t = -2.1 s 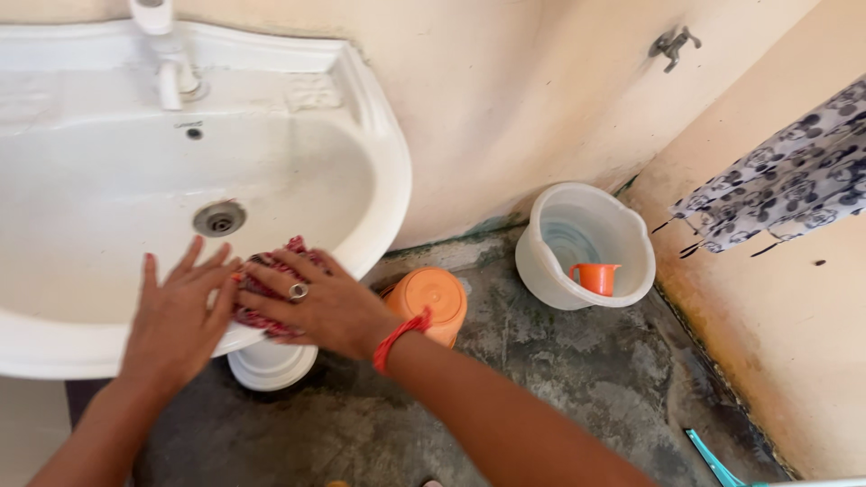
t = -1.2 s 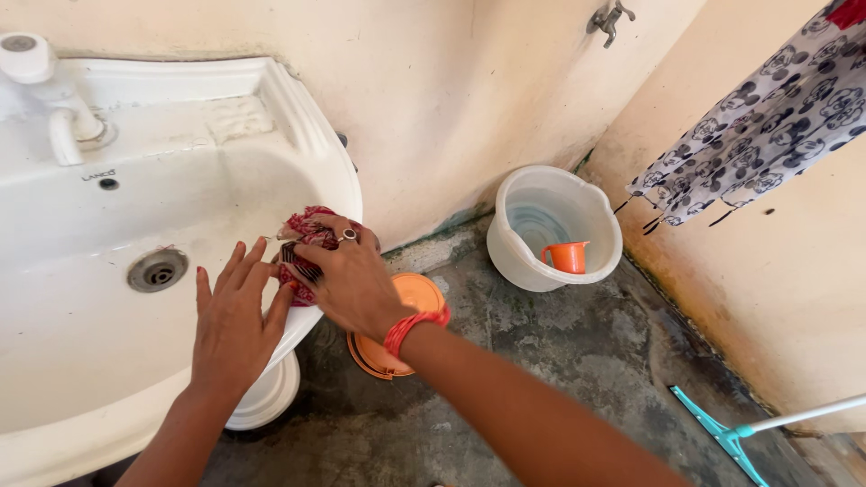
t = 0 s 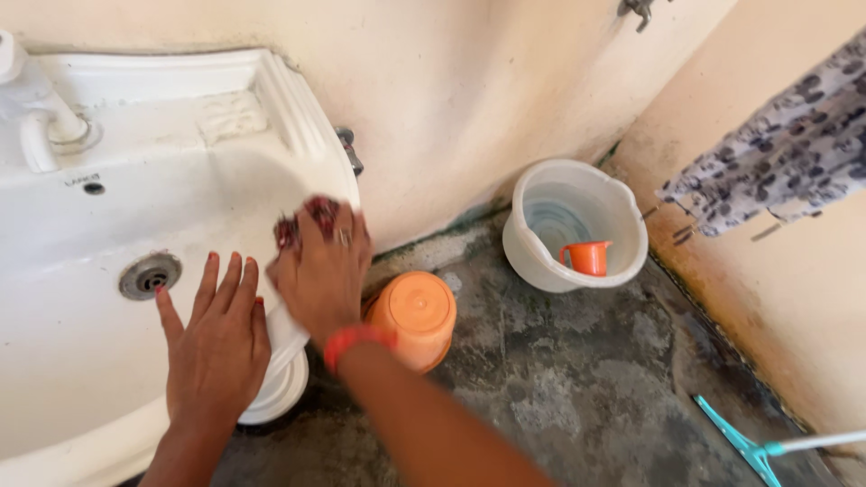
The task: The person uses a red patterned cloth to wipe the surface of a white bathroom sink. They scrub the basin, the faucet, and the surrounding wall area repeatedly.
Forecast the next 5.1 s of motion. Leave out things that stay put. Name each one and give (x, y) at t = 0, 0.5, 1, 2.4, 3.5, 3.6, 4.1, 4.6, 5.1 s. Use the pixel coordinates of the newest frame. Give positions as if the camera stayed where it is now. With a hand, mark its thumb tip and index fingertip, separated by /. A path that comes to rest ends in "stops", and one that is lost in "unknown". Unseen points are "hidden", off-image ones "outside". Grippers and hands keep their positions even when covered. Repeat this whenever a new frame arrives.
red patterned cloth: (310, 225) (306, 203) (294, 158) (250, 85) (244, 59) (243, 54) (268, 98) (279, 115) (279, 105)
left hand: (258, 307)/(249, 262) (247, 296)/(238, 255) (236, 230)/(225, 184) (215, 104)/(189, 64) (211, 96)/(183, 59) (214, 86)/(194, 55) (247, 84)/(235, 67) (248, 99)/(234, 60) (255, 100)/(253, 80)
right hand: (282, 259)/(305, 215) (288, 235)/(323, 175) (279, 180)/(309, 124) (242, 108)/(267, 68) (236, 73)/(245, 34) (237, 67)/(238, 22) (268, 84)/(263, 59) (284, 98)/(279, 81) (257, 86)/(282, 83)

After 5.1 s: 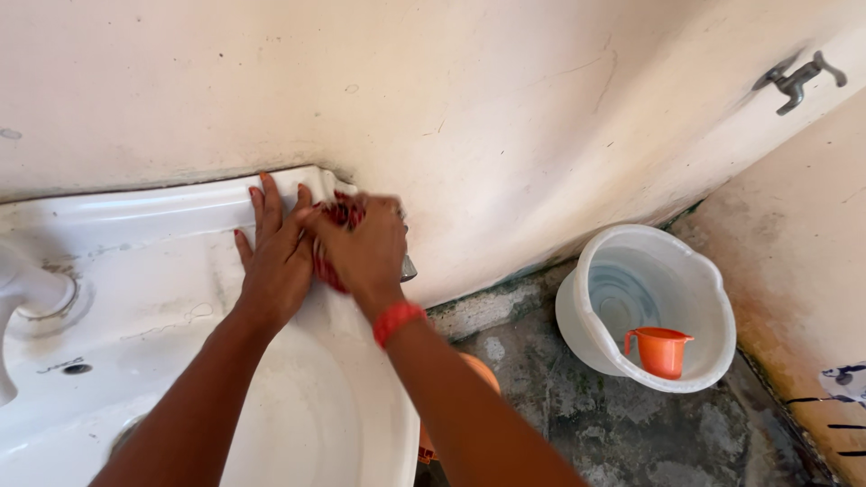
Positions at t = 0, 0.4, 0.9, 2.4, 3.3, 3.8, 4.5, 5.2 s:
red patterned cloth: (338, 237) (345, 241) (346, 223) (349, 256) (380, 269) (317, 199) (327, 221) (284, 197)
left hand: (308, 227)/(307, 191) (322, 223)/(291, 184) (318, 223)/(286, 181) (306, 223)/(300, 183) (315, 221)/(303, 181) (277, 258)/(266, 194) (267, 262)/(259, 199) (158, 284)/(193, 214)
right hand: (313, 218)/(343, 202) (334, 223)/(333, 201) (334, 209)/(340, 187) (342, 243)/(344, 228) (368, 250)/(372, 231) (286, 238)/(279, 200) (299, 270)/(295, 263) (275, 253)/(271, 181)

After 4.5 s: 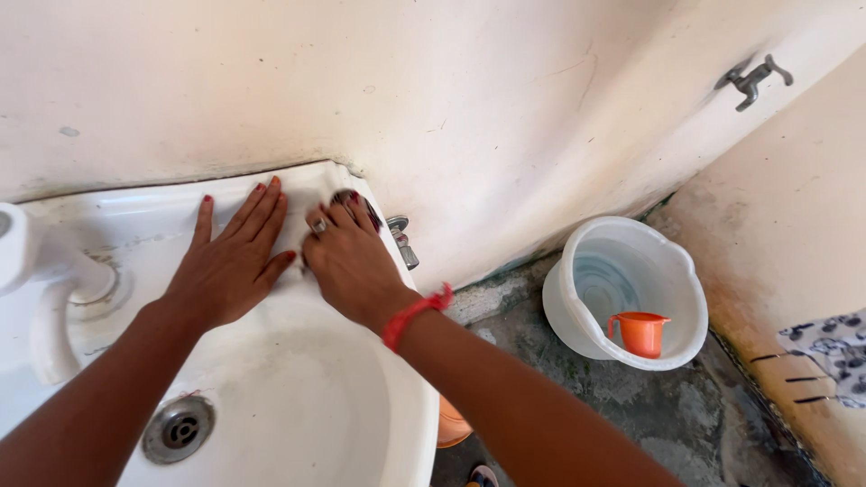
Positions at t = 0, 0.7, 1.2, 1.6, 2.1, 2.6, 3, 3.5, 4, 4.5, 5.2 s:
red patterned cloth: (346, 214) (305, 194) (270, 196) (217, 217) (283, 200) (285, 234) (277, 245) (279, 229) (268, 255) (276, 264) (251, 220)
left hand: (291, 254)/(281, 196) (200, 273)/(227, 210) (150, 265)/(183, 194) (159, 258)/(194, 189) (266, 311)/(225, 194) (274, 316)/(222, 208) (272, 316)/(222, 207) (276, 314)/(223, 209) (275, 318)/(226, 201) (276, 315)/(223, 200) (248, 305)/(222, 208)
right hand: (323, 259)/(319, 254) (298, 245)/(294, 179) (269, 239)/(275, 168) (219, 248)/(205, 213) (281, 235)/(295, 180) (290, 256)/(289, 210) (269, 268)/(268, 232) (291, 243)/(280, 210) (277, 258)/(260, 244) (294, 279)/(293, 255) (249, 263)/(252, 203)

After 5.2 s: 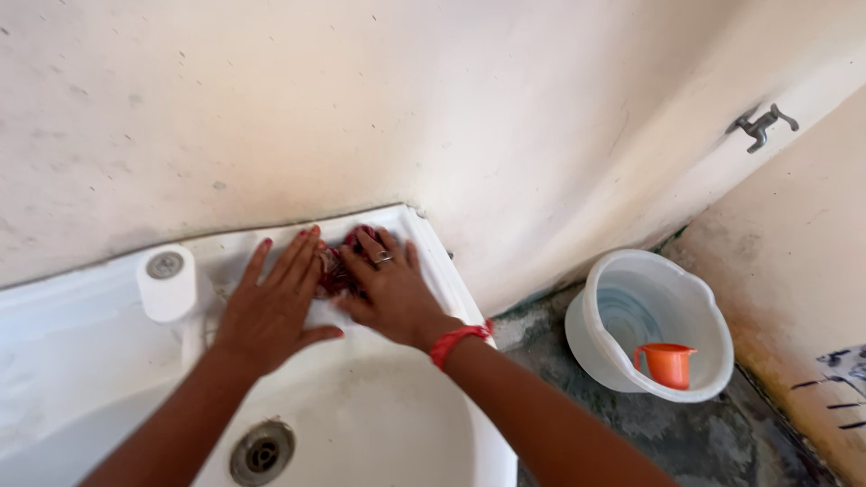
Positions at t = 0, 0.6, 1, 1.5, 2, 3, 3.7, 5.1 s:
red patterned cloth: (348, 262) (332, 287) (309, 310) (260, 281) (293, 252) (285, 239) (323, 218) (307, 296)
left hand: (337, 337)/(315, 253) (301, 307)/(299, 252) (273, 318)/(281, 265) (216, 341)/(189, 278) (277, 325)/(262, 257) (233, 236)/(250, 200) (276, 164)/(274, 141) (319, 329)/(318, 297)
right hand: (346, 299)/(348, 248) (330, 313)/(308, 284) (315, 334)/(292, 316) (267, 312)/(247, 272) (295, 296)/(271, 263) (305, 271)/(297, 199) (312, 168)/(299, 139) (372, 326)/(368, 306)

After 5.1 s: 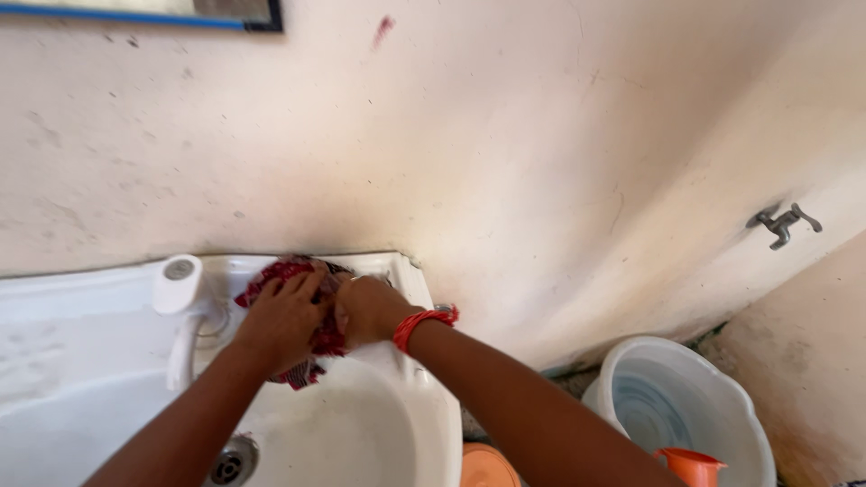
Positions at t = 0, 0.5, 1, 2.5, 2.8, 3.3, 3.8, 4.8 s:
red patterned cloth: (300, 311) (321, 312) (318, 281) (436, 230) (428, 257) (449, 256) (466, 235) (443, 273)
left hand: (306, 342)/(311, 315) (309, 329)/(320, 314) (308, 248)/(303, 242) (369, 301)/(384, 286) (374, 331)/(381, 317) (376, 327)/(374, 314) (454, 288)/(450, 282) (408, 274)/(414, 245)
right hand: (351, 347)/(351, 328) (359, 361)/(359, 353) (317, 300)/(335, 243) (445, 206)/(447, 205) (432, 233)/(442, 232) (454, 233)/(464, 232) (474, 210)/(484, 209) (450, 256)/(436, 234)

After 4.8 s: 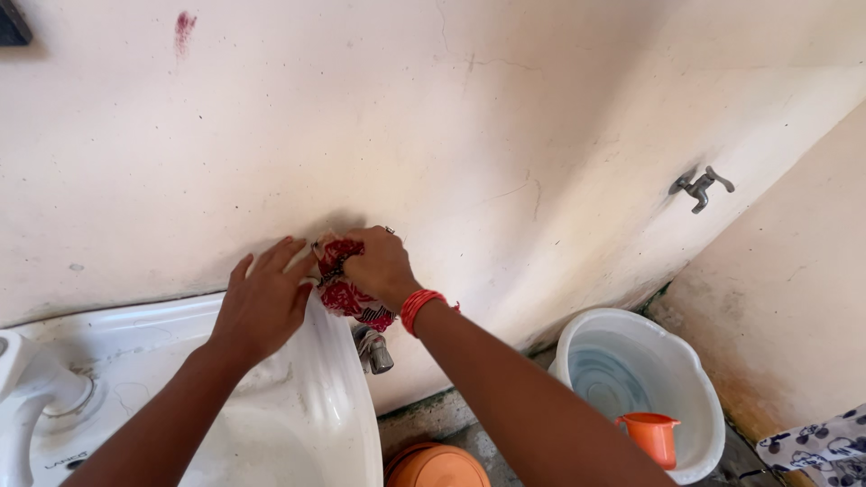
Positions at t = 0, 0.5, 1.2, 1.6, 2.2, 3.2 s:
red patterned cloth: (350, 281) (314, 291) (357, 306) (360, 305) (354, 290) (340, 283)
left hand: (308, 288)/(314, 254) (320, 347)/(290, 288) (326, 390)/(301, 289) (319, 403)/(293, 288) (320, 405)/(285, 291) (316, 404)/(282, 289)
right hand: (354, 263)/(340, 239) (293, 308)/(299, 295) (320, 310)/(314, 297) (310, 316)/(303, 317) (308, 298)/(293, 261) (294, 296)/(281, 277)

